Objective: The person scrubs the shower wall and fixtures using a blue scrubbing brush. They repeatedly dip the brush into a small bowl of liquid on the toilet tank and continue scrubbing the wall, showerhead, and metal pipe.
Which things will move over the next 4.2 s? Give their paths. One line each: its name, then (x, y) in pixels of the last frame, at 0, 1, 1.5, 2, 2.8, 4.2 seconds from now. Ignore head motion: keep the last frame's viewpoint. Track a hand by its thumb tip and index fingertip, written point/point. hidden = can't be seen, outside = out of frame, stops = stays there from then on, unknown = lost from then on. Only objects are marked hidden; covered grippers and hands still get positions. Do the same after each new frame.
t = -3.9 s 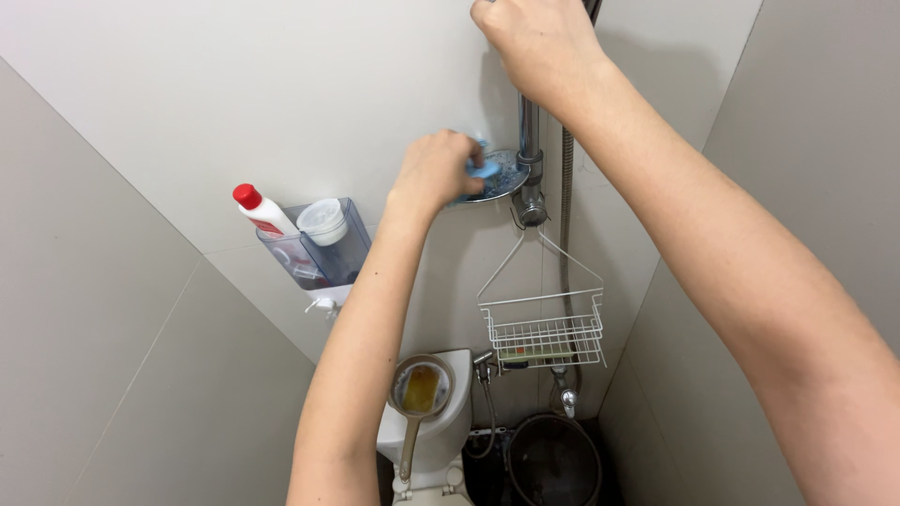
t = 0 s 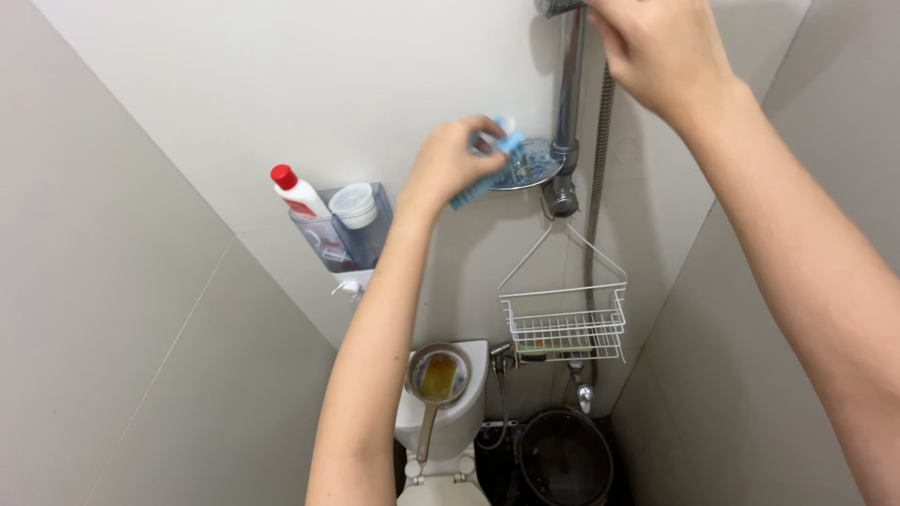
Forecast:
blue scrubbing brush: (491, 164) (512, 159) (510, 136) (513, 139) (516, 148) (431, 354)
left hand: (497, 158)/(494, 138) (487, 159)/(481, 135) (465, 207)/(465, 166) (462, 205)/(466, 168) (463, 204)/(467, 169) (424, 378)/(410, 355)
right hand: (607, 11)/(596, 2) (520, 152)/(525, 146) (533, 151)/(522, 141) (534, 142)/(530, 139) (540, 155)/(527, 152) (449, 367)/(432, 365)

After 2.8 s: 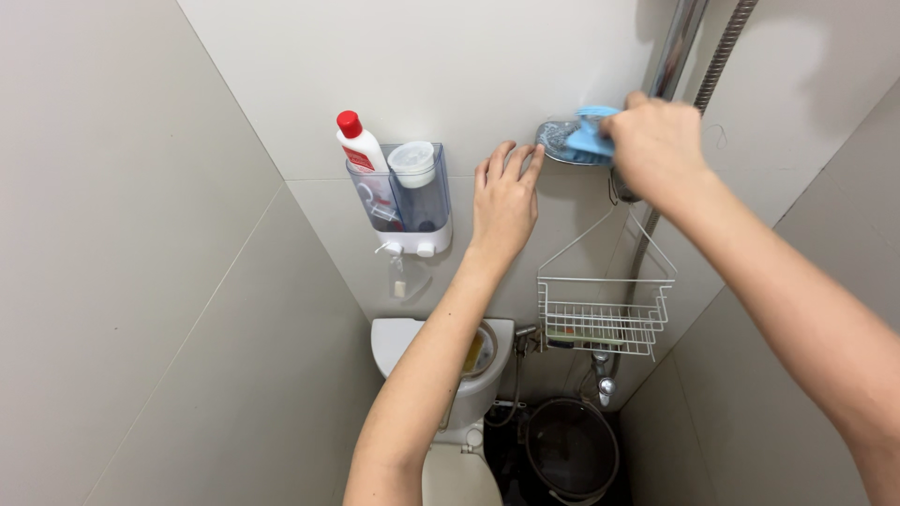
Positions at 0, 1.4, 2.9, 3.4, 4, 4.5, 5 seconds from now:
blue scrubbing brush: (592, 132) (454, 334) (523, 224) (493, 177) (499, 173) (528, 194) (562, 191)
left hand: (526, 184)/(538, 147) (444, 357)/(433, 332) (482, 271)/(473, 231) (481, 269)/(471, 232) (476, 295)/(467, 261) (464, 304)/(457, 272) (474, 301)/(468, 269)
right hand: (618, 143)/(602, 138) (471, 349)/(454, 345) (530, 247)/(499, 241) (499, 207)/(472, 197) (508, 208)/(486, 198) (536, 222)/(514, 214) (569, 225)/(547, 208)

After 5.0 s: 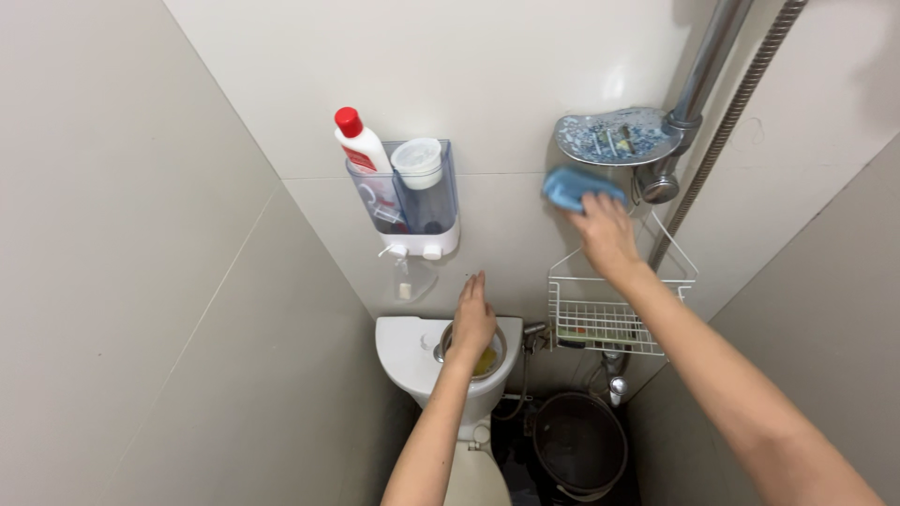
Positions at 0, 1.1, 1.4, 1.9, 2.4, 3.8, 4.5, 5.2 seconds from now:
blue scrubbing brush: (581, 188) (552, 162) (492, 196) (572, 26) (588, 34) (589, 56) (536, 62) (611, 13)
left hand: (486, 305)/(479, 271) (484, 318)/(477, 283) (492, 315)/(485, 279) (551, 144)/(556, 162) (574, 153)/(568, 174) (533, 153)/(520, 116) (519, 158)/(502, 112) (521, 172)/(508, 130)
right hand: (588, 226)/(564, 207) (571, 208)/(546, 186) (516, 230)/(479, 213) (594, 42)/(593, 17) (613, 58)/(605, 30) (621, 57)/(605, 35) (552, 84)/(534, 75) (632, 45)/(617, 35)

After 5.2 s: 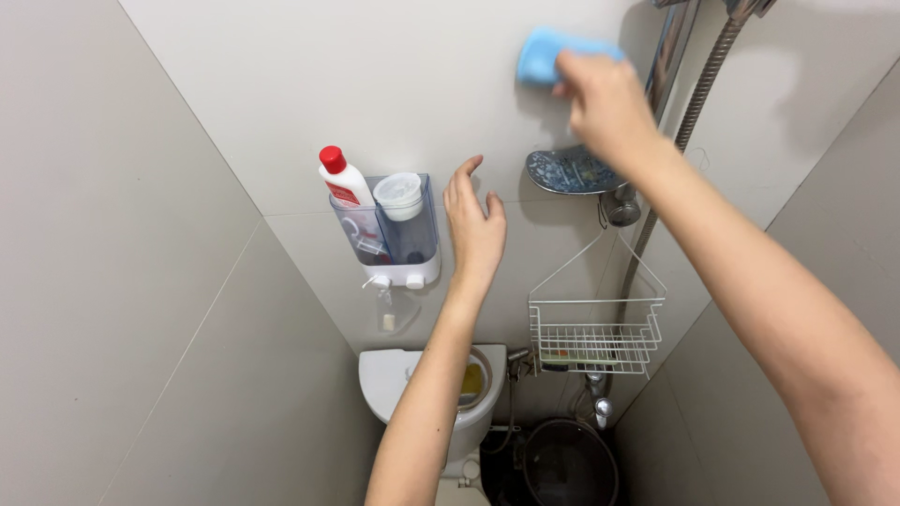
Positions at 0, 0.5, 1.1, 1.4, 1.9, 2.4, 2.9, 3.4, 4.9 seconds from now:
blue scrubbing brush: (560, 58) (565, 90) (481, 303) (481, 340) (466, 372) (435, 380) (448, 336) (597, 231) (771, 31)
left hand: (492, 197)/(478, 160) (504, 207)/(492, 171) (458, 285)/(463, 267) (480, 339)/(468, 311) (456, 363)/(458, 364) (452, 375)/(455, 374) (456, 332)/(457, 330) (608, 259)/(623, 245) outside
right hand: (580, 84)/(566, 76) (581, 112)/(570, 107) (492, 317)/(481, 302) (480, 338)/(470, 315) (509, 329)/(506, 321) (530, 332)/(525, 322) (539, 342)/(535, 331) (642, 266)/(631, 237) (740, 52)/outside

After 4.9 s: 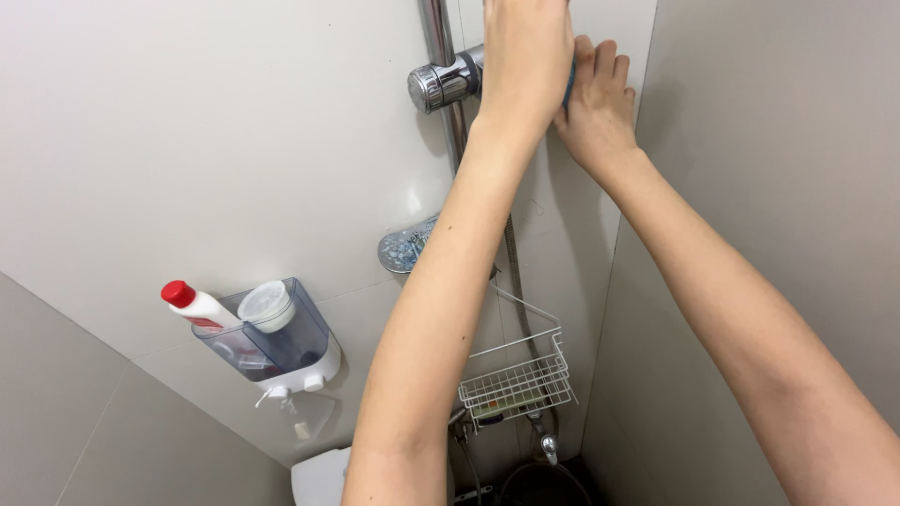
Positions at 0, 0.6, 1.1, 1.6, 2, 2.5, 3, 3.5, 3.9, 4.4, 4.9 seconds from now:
blue scrubbing brush: (570, 84) (564, 94) (556, 101) (590, 34) (539, 156) (515, 90) (545, 25) (579, 32) (527, 125) (512, 15) (579, 18)
chrome handheld showerhead: hidden (506, 36) (261, 51) (218, 49) stops
left hand: (566, 4)/outside (459, 47)/(477, 22) (360, 46)/(362, 9) (390, 108)/(350, 83) (495, 134)/(503, 75) (469, 129)/(484, 74) (480, 131)/(493, 77) (476, 127)/(486, 76) (478, 125)/(484, 77) (482, 131)/(486, 78) (482, 126)/(476, 76)
right hand: (553, 104)/(583, 39) (558, 128)/(588, 63) (551, 137)/(580, 64) (590, 72)/(620, 1) (552, 184)/(544, 142) (517, 128)/(529, 77) (547, 48)/(568, 6) (571, 48)/(601, 9) (529, 154)/(541, 96) (515, 55)/outside (572, 55)/outside

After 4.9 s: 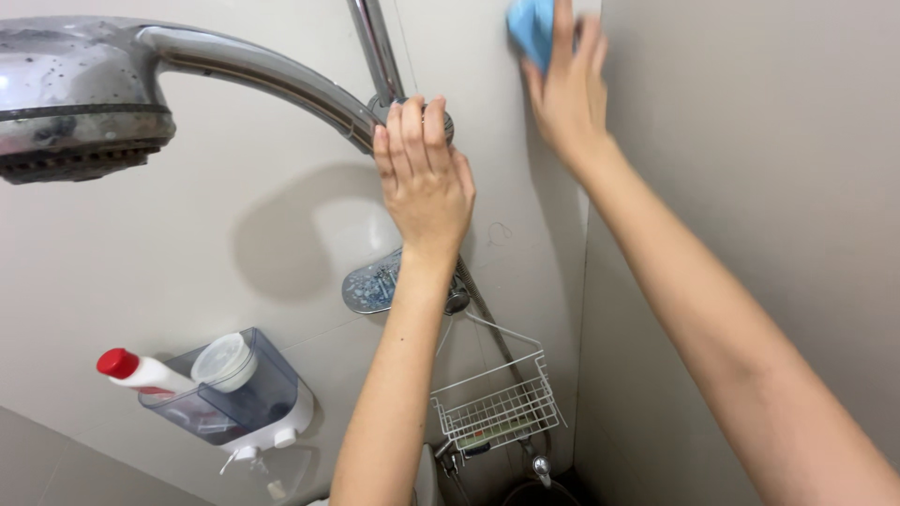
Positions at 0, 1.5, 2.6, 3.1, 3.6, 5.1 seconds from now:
blue scrubbing brush: (533, 29) hidden (553, 197) (522, 255) (500, 231) (568, 236)
left hand: (444, 150)/(430, 100) (449, 155)/(443, 98) (443, 146)/(442, 90) (443, 146)/(441, 90) (445, 147)/(443, 95) (445, 143)/(448, 93)
right hand: (530, 68)/outside (448, 37)/(467, 38) (543, 218)/(575, 176) (519, 277)/(530, 238) (496, 257)/(509, 220) (561, 250)/(588, 216)

